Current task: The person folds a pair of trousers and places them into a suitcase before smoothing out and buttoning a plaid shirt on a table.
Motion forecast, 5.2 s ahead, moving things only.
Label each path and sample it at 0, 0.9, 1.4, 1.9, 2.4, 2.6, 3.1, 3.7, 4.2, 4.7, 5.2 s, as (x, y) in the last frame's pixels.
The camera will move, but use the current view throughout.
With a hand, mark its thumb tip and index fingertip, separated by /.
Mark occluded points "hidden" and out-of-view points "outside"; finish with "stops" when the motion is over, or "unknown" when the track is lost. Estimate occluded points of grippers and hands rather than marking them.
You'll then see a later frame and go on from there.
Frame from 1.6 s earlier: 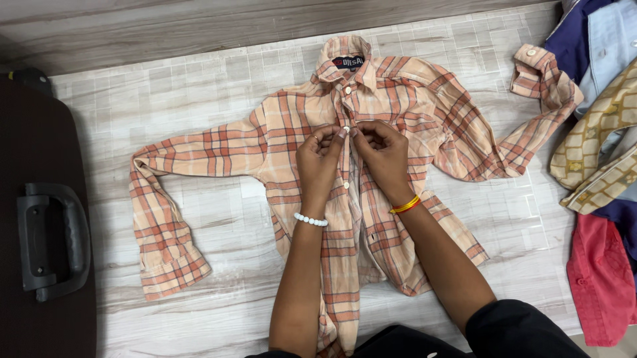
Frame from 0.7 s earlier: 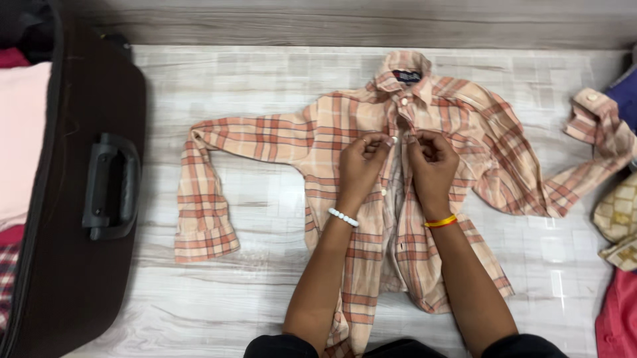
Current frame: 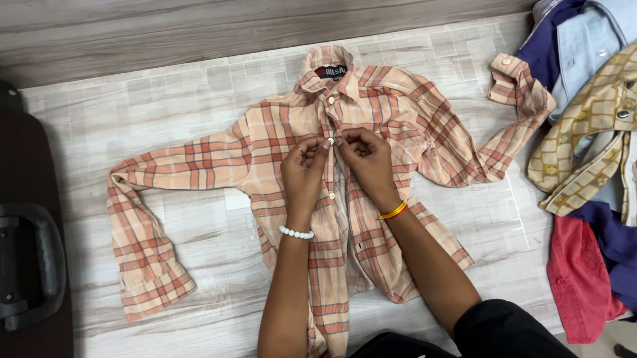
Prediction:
left hand: (326, 144)/(326, 141) (326, 146)/(325, 142) (326, 146)/(325, 143) (326, 146)/(324, 143) (324, 147)/(325, 143) (326, 148)/(325, 144) (322, 150)/(323, 144) (322, 148)/(324, 142) (323, 147)/(326, 144) (326, 148)/(329, 144) (289, 152)/(271, 125)
right hand: (339, 142)/(339, 139) (340, 143)/(340, 139) (340, 146)/(338, 143) (341, 148)/(337, 141) (332, 152)/(332, 142) (332, 154)/(331, 142) (332, 157)/(330, 145) (330, 156)/(331, 144) (332, 155)/(334, 142) (333, 152)/(336, 143) (383, 130)/(399, 116)

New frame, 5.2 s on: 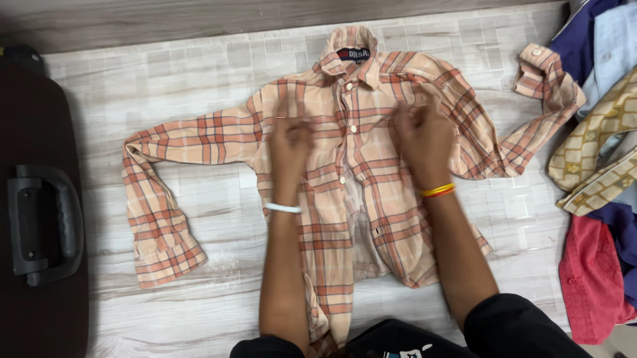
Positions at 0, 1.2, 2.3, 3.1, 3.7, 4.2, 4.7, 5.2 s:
peach plaid shirt: (353, 171) (433, 194) (381, 138) (381, 149) (379, 142) (379, 151) (374, 139) (371, 142)
left hand: (303, 125)/(287, 96) (101, 210)/(30, 209) (310, 225)/(310, 214) (317, 238)/(323, 218) (363, 256)/(365, 250) (363, 225)/(353, 211) (357, 104)/(353, 90) (371, 95)/(365, 74)
right hand: (401, 106)/(418, 93) outside (511, 160)/(514, 152) (486, 198)/(475, 168) (492, 221)/(491, 206) (416, 135)/(418, 129) (404, 103)/(407, 87) (391, 89)/(395, 83)

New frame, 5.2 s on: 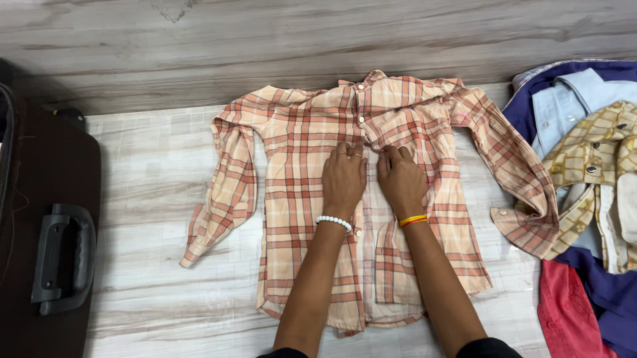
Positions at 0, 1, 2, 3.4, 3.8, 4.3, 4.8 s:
right hand: (382, 154)/(385, 150) (375, 158)/(375, 147) (379, 152)/(377, 146) (374, 153)/(373, 146) stops

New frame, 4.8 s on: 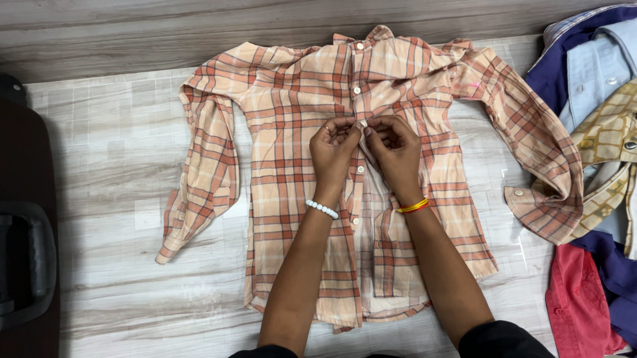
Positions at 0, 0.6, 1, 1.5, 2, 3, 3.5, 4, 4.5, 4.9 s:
left hand: (358, 127)/(355, 120) (363, 127)/(348, 114) (364, 127)/(348, 117) (365, 126)/(356, 115) (346, 134)/(349, 117) (351, 171)/(350, 164) (355, 170)/(355, 162) (357, 173)/(357, 164) stops
right hand: (368, 130)/(369, 123) (367, 134)/(371, 124) (372, 129)/(372, 120) (371, 127)/(375, 121) (384, 135)/(384, 129) (365, 171)/(363, 165) (364, 174)/(364, 166) (371, 175)/(370, 166) (368, 177)/(366, 168) (367, 177)/(365, 170)

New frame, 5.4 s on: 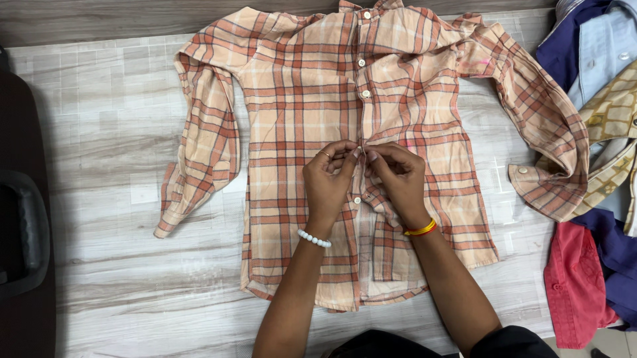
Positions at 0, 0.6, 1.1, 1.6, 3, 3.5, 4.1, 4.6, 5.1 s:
peach plaid shirt: (361, 149) (360, 148) (361, 149) (361, 149) (359, 148) (358, 147) (362, 153) (365, 133) (364, 136)
left hand: (357, 152)/(355, 143) (357, 152)/(357, 143) (357, 152)/(357, 144) (358, 152)/(358, 147) (315, 146)/(307, 126) (368, 204)/(340, 214) (315, 246)/(318, 238) (303, 173)/(311, 152) (353, 174)/(352, 168)
right hand: (372, 155)/(366, 148) (362, 161)/(366, 149) (362, 160)/(370, 146) (363, 160)/(368, 147) (418, 136)/(415, 126) (372, 197)/(386, 206) (408, 268)/(409, 268) (426, 176)/(439, 148) (382, 180)/(388, 179)

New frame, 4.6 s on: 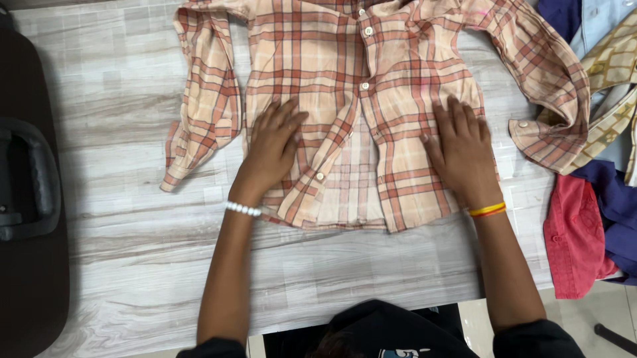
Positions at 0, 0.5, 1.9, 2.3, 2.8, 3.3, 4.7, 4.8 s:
left hand: (299, 131)/(308, 110) (351, 134)/(350, 128) (361, 125)/(360, 120) (362, 126)/(363, 121) (363, 128)/(364, 122) (359, 127)/(361, 123) stops
right hand: (425, 134)/(440, 106) (380, 139)/(386, 139) (379, 131)/(375, 122) (375, 132)/(371, 122) (365, 139)/(367, 123) stops

